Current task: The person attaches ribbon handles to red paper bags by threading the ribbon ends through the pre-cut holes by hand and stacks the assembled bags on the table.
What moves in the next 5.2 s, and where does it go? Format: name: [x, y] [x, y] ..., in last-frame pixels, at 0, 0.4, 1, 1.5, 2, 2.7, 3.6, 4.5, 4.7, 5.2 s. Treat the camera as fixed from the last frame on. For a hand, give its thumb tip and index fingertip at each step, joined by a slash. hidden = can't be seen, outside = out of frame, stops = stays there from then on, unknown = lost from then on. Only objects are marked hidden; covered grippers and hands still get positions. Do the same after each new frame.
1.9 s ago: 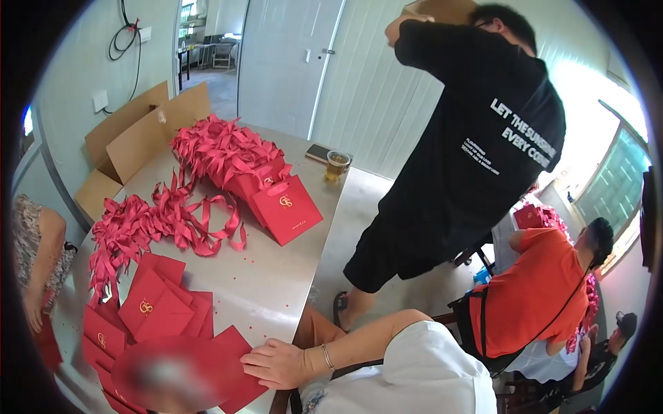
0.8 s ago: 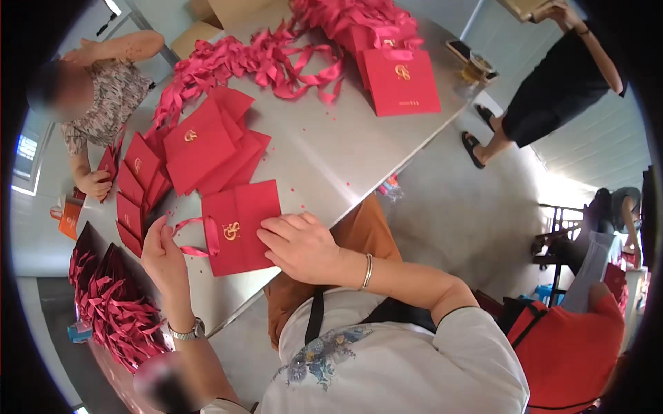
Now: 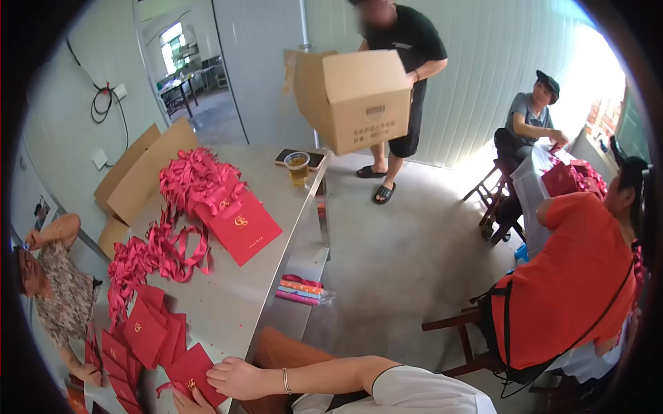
red paper bag with gold logo: [197, 377] [197, 378] [196, 380] [195, 380] [177, 378] [194, 383] [203, 386] [199, 398] stops
pink satin ribbon: hidden hidden hidden hidden hidden [176, 275] [199, 312] [175, 383] [172, 390] [170, 387]
left hand: [191, 390]/[171, 387] [190, 411]/[182, 412] unknown

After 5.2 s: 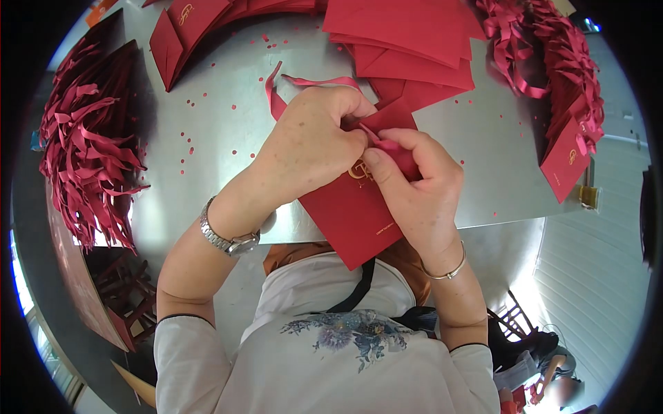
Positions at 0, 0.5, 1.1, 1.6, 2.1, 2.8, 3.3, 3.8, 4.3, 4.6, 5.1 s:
red paper bag with gold logo: [358, 189] [359, 192] [360, 192] [358, 192] [361, 194] [376, 204] [367, 198] [378, 202] [389, 211] [389, 217] [385, 209]
pink satin ribbon: [399, 155] [410, 160] [411, 165] [402, 156] [405, 156] [431, 174] [396, 155] [413, 172] [422, 180] [432, 185] [444, 182]
left hand: [363, 135]/[368, 125] [368, 131]/[369, 125] [362, 135]/[369, 122] [359, 135]/[364, 119] [364, 137]/[375, 122] [381, 138]/[394, 137] [268, 79]/[276, 67] [322, 177]/[311, 159] [335, 198]/[319, 183] [336, 207]/[315, 197] [332, 196]/[330, 184]
right hand: [384, 147]/[388, 137] [391, 141]/[398, 145] [395, 150]/[401, 148] [385, 138]/[395, 145] [384, 136]/[399, 144] [388, 162]/[415, 141] [392, 171]/[402, 118] [401, 173]/[411, 123] [407, 174]/[420, 131] [407, 176]/[422, 135] [420, 172]/[447, 127]

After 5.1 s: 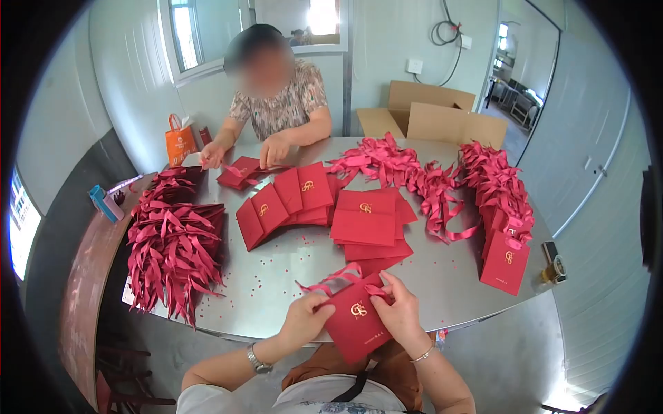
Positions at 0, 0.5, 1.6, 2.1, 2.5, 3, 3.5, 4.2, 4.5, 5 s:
red paper bag with gold logo: [358, 317] [356, 287] [371, 291] [366, 299] [364, 299] [376, 291] [382, 298] [379, 292] stops
pink satin ribbon: [375, 291] [401, 291] [396, 273] [390, 270] [385, 261] [391, 266] [397, 275] [389, 287] [367, 278] [365, 279]
left hand: [331, 309]/[331, 305] [326, 269]/[327, 271] [351, 282]/[354, 275] [347, 288]/[354, 277] [345, 287]/[353, 276] [348, 279]/[355, 279] [352, 286]/[357, 286] [334, 281]/[339, 280] [298, 262]/[305, 248] [346, 276]/[350, 268]
right hand: [375, 298]/[384, 273] [430, 334]/[427, 310] [364, 284]/[366, 282] [359, 282]/[365, 286] [359, 282]/[365, 285] [357, 292]/[361, 274] [356, 296]/[368, 285] [374, 324]/[406, 280] [375, 323]/[398, 280] [374, 322]/[394, 288]

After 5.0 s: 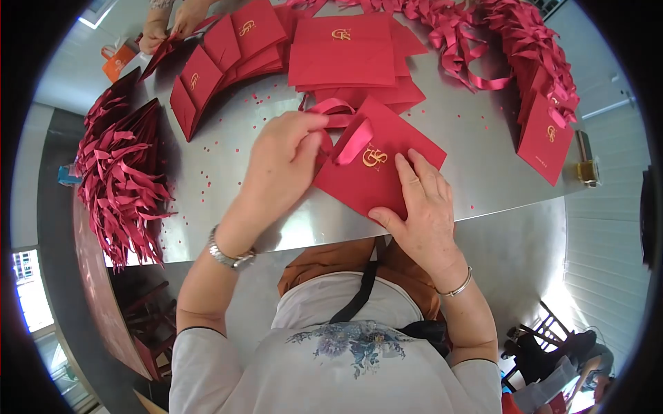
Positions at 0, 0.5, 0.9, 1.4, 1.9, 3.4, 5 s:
red paper bag with gold logo: [380, 161] [379, 163] [379, 160] [377, 162] [384, 165] [554, 151] [552, 125]
pink satin ribbon: [354, 143] [349, 143] [350, 144] [341, 150] [350, 138] [562, 126] hidden
red paper bag with gold logo: hidden hidden hidden hidden hidden [423, 42] [343, 47]
left hand: [320, 144]/[325, 129] [289, 121]/[299, 111] [329, 120]/[337, 108] [312, 113]/[315, 109] [323, 182]/[316, 175] [504, 175]/[503, 157] [351, 80]/[327, 74]
right hand: [374, 212]/[403, 157] [373, 214]/[396, 164] [373, 213]/[397, 165] [375, 214]/[394, 166] [379, 216]/[404, 173] [554, 170]/[561, 169] [558, 123]/[562, 116]

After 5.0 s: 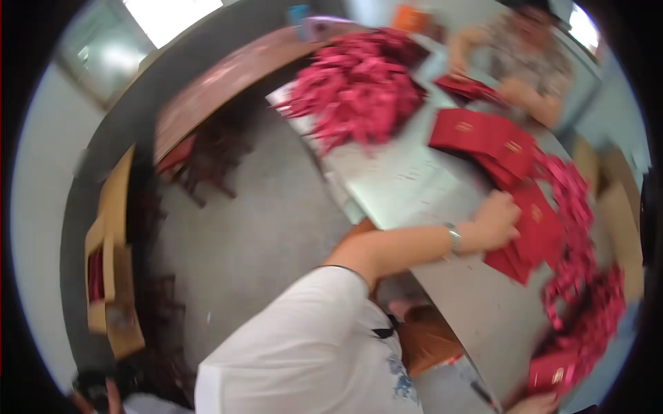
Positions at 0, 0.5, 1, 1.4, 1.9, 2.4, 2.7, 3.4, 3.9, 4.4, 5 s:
red paper bag with gold logo: [530, 219] [516, 235] [496, 255] [495, 281] [490, 286] [484, 280] [474, 276] [475, 273] [473, 279] [470, 283] [481, 281]
pink satin ribbon: hidden hidden hidden hidden [562, 297] [539, 297] [525, 284] [524, 279] [519, 283] [524, 289] [529, 287]

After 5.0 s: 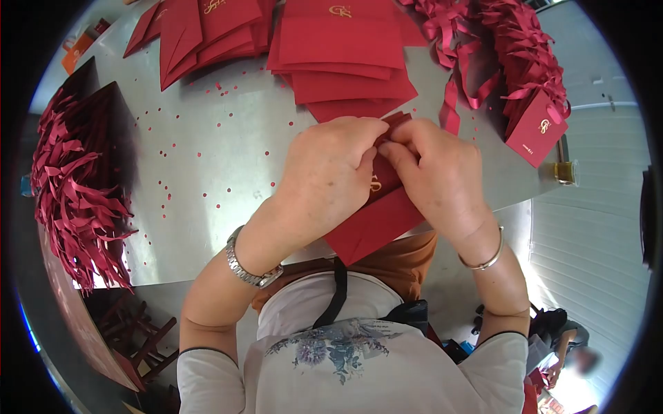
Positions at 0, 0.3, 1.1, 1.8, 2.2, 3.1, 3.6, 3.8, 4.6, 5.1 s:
red paper bag with gold logo: [373, 195] [368, 201] [373, 212] [362, 161] [358, 166] [361, 176] [362, 179] [364, 183] [366, 176] [365, 174]
pink satin ribbon: [450, 119] [453, 128] [408, 166] [441, 149] [461, 151] [394, 132] [392, 126] [386, 122] [395, 122] [390, 124]
left hand: [363, 150]/[378, 132] [368, 143]/[378, 137] [306, 83]/[307, 84] [317, 125]/[318, 122] [315, 132]/[316, 127] [320, 162]/[331, 147] [324, 160]/[334, 146] [325, 163]/[339, 149] [332, 159]/[338, 151] [330, 159]/[335, 150]
right hand: [389, 149]/[400, 142] [380, 163]/[398, 143] [396, 174]/[408, 150] [479, 202]/[482, 164] [525, 245]/[536, 202] [352, 161]/[356, 158] [352, 157]/[355, 156] [354, 156]/[359, 158] [364, 157]/[366, 151] [357, 160]/[356, 153]

